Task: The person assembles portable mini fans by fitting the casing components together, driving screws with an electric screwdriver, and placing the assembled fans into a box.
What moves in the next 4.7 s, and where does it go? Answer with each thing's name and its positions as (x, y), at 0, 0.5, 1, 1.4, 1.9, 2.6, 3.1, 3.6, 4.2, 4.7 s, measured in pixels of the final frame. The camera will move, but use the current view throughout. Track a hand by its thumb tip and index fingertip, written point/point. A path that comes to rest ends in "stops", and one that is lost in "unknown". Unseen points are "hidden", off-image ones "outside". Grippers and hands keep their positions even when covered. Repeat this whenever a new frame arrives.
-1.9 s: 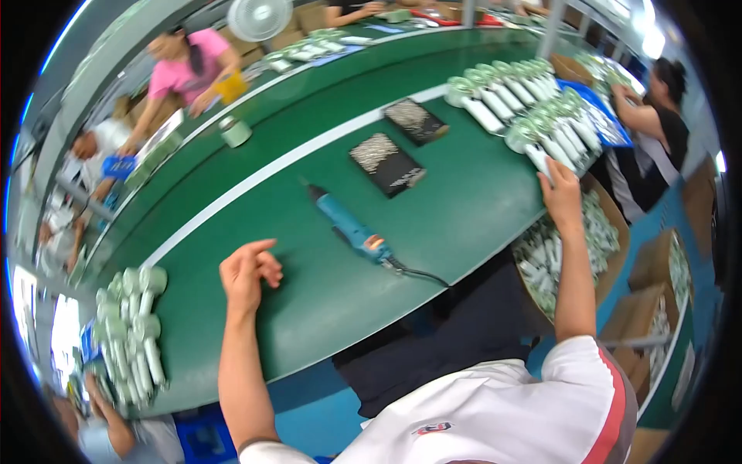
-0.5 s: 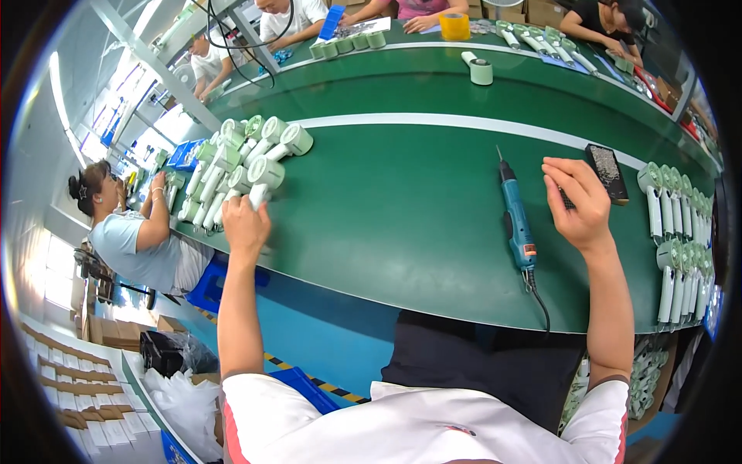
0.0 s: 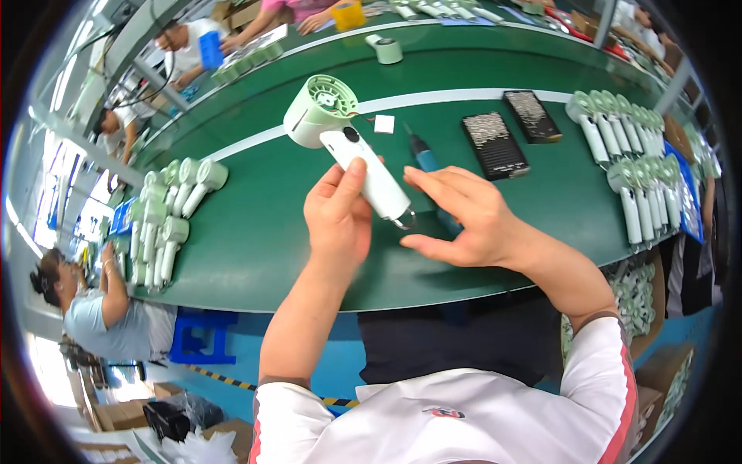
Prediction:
white and green mini fan: (348, 148) (397, 124) (378, 158) (388, 141) (387, 125) (373, 132) (390, 162) (422, 158) stops
teal electric screwdriver: (428, 162) (428, 162) (428, 162) (428, 162) (428, 162) (428, 162) (571, 78) (532, 108) (534, 113) (527, 111)
left hand: (355, 161)/(367, 152) (399, 156)/(409, 124) (397, 207)/(419, 156) (410, 167)/(416, 139) (402, 140)/(421, 142) (389, 134)/(394, 144) (405, 166)/(407, 177) (437, 166)/(432, 182) stops
right hand: (416, 231)/(413, 168) (440, 188)/(450, 139) (429, 221)/(432, 171) (435, 209)/(428, 177) (446, 184)/(429, 169) (448, 167)/(432, 160) (584, 66)/(566, 44) (535, 58)/(528, 55) (532, 87)/(527, 85) (525, 91)/(520, 89)

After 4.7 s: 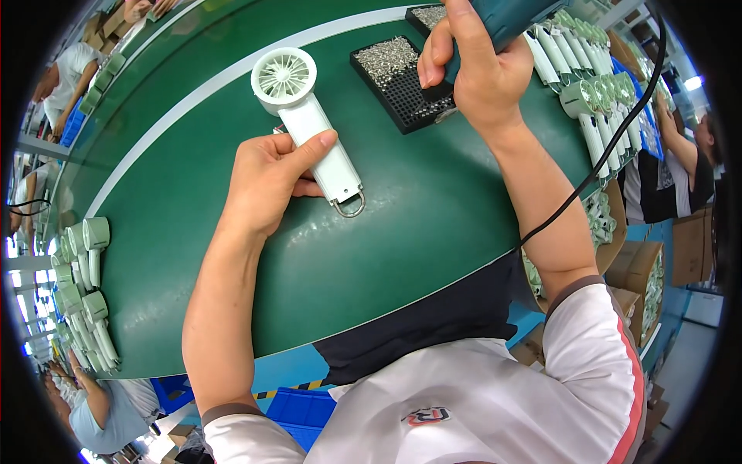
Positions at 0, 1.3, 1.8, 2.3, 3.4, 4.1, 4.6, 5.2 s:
white and green mini fan: (307, 125) (315, 122) (317, 118) (319, 119) (213, 130) (281, 235) (333, 252) (346, 254)
teal electric screwdriver: (499, 23) (547, 22) (493, 106) (493, 126) (410, 208) (400, 177) stops
left hand: (333, 133)/(330, 153) (341, 127)/(337, 151) (344, 125)/(339, 144) (345, 128)/(339, 148) (235, 169)/(211, 181) (312, 263)/(277, 262) (269, 235)/(266, 249) (301, 179)/(301, 184)
right hand: outside outside (439, 99)/(372, 37) (389, 150)/(359, 105) (359, 175)/(350, 135) (371, 118)/(313, 112) (324, 204)/(275, 175) (346, 221)/(288, 181)

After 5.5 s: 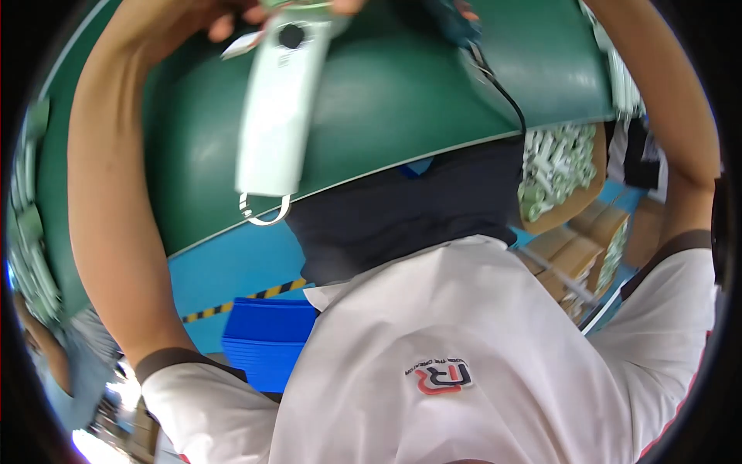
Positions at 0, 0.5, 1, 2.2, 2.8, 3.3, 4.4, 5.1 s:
white and green mini fan: (284, 81) (270, 63) (324, 41) (393, 53) (432, 63) (432, 63) (442, 58) (447, 56)
left hand: outside outside (240, 12)/outside outside (364, 54)/outside (393, 50)/outside (405, 46)/outside (411, 41)/outside
right hand: (352, 13)/outside (477, 52)/(459, 16) (498, 51)/(475, 9) (506, 42)/outside (497, 1)/outside outside unknown

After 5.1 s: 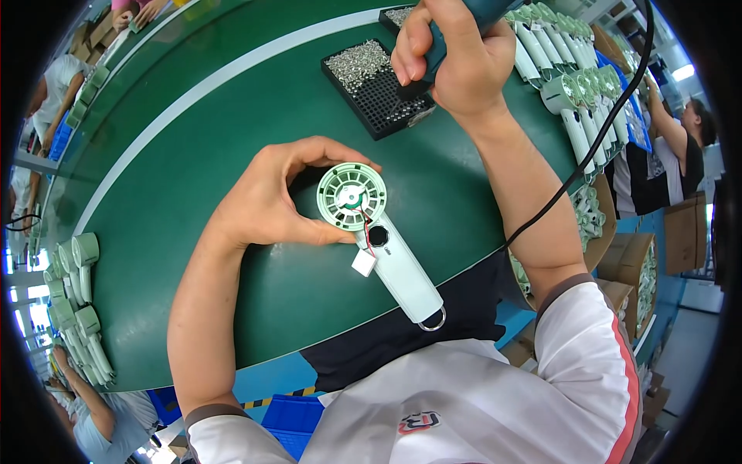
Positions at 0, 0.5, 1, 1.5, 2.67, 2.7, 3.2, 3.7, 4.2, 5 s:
white and green mini fan: (383, 241) (385, 240) (383, 240) (389, 240) (392, 275) (394, 271) (394, 266) (385, 241) stops
teal electric screwdriver: (464, 23) (457, 24) (458, 9) (533, 15) (378, 67) (353, 80) (241, 165) (542, 3) (479, 7) outside
left hand: (353, 239)/(366, 165) (355, 239)/(367, 163) (355, 237)/(368, 164) (352, 239)/(365, 167) (351, 228)/(350, 155) (351, 223)/(350, 149) (344, 236)/(352, 165) (352, 238)/(367, 165) (354, 237)/(365, 165) (357, 237)/(373, 164)
right hand: outside outside/(397, 10) (403, 0)/(393, 7) outside (295, 197)/(285, 139) (281, 213)/(277, 155) (243, 249)/(236, 194) outside outside/(407, 8) outside

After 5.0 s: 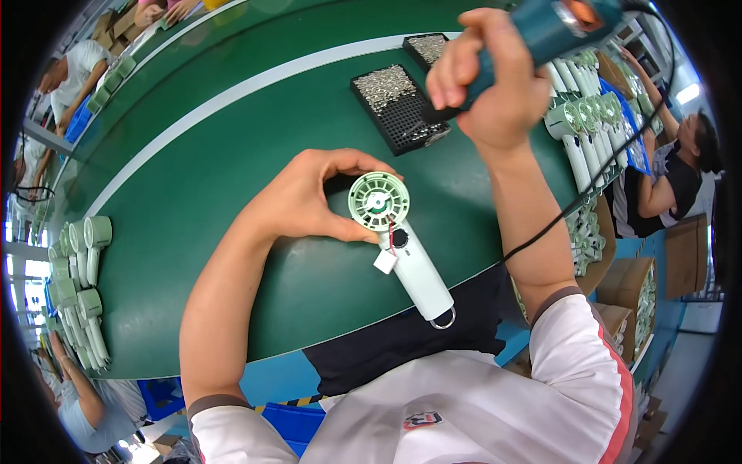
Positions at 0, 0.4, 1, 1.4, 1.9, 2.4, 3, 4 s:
teal electric screwdriver: (527, 44) (544, 85) (504, 73) (414, 54) (552, 48) (484, 43) (488, 37) (545, 75)
right hand: (518, 29)/(473, 18) (518, 64)/(435, 35) (414, 85)/(372, 73) (327, 103)/(329, 110) (523, 28)/(478, 18) (444, 26)/(435, 36) (449, 32)/(434, 38) (517, 69)/(443, 49)

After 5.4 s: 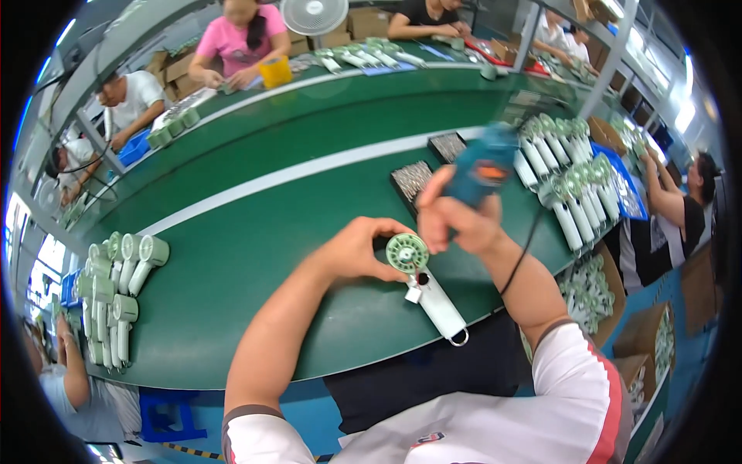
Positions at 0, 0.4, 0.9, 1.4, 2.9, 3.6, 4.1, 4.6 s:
white and green mini fan: (427, 287) (373, 299) (307, 280) (295, 278) (528, 205) (522, 196) (528, 201) (561, 296)
teal electric screwdriver: (478, 176) (390, 182) (332, 223) (341, 227) stops
white and green mini fan: (562, 217) (562, 217) (562, 217) (562, 217) (562, 217) (549, 202) (559, 225) (581, 310)
bunch of white and green mini fans: (581, 209) (581, 209) (581, 209) (581, 209) (559, 185) (574, 194) (607, 322) (577, 305)
left hand: (401, 281)/(413, 241) (352, 287)/(372, 248) (282, 274)/(304, 232) (268, 271)/(278, 213) (563, 216)/(527, 202) (545, 218)/(510, 199) (543, 243)/(516, 220) (564, 330)/(556, 313)
right hand: (444, 195)/(428, 191) (368, 199)/(358, 171) (327, 214)/(316, 207) (312, 359)/(342, 327) (547, 205)/(558, 199) (558, 215)/(568, 210) (590, 336)/(602, 331) (565, 316)/(573, 310)

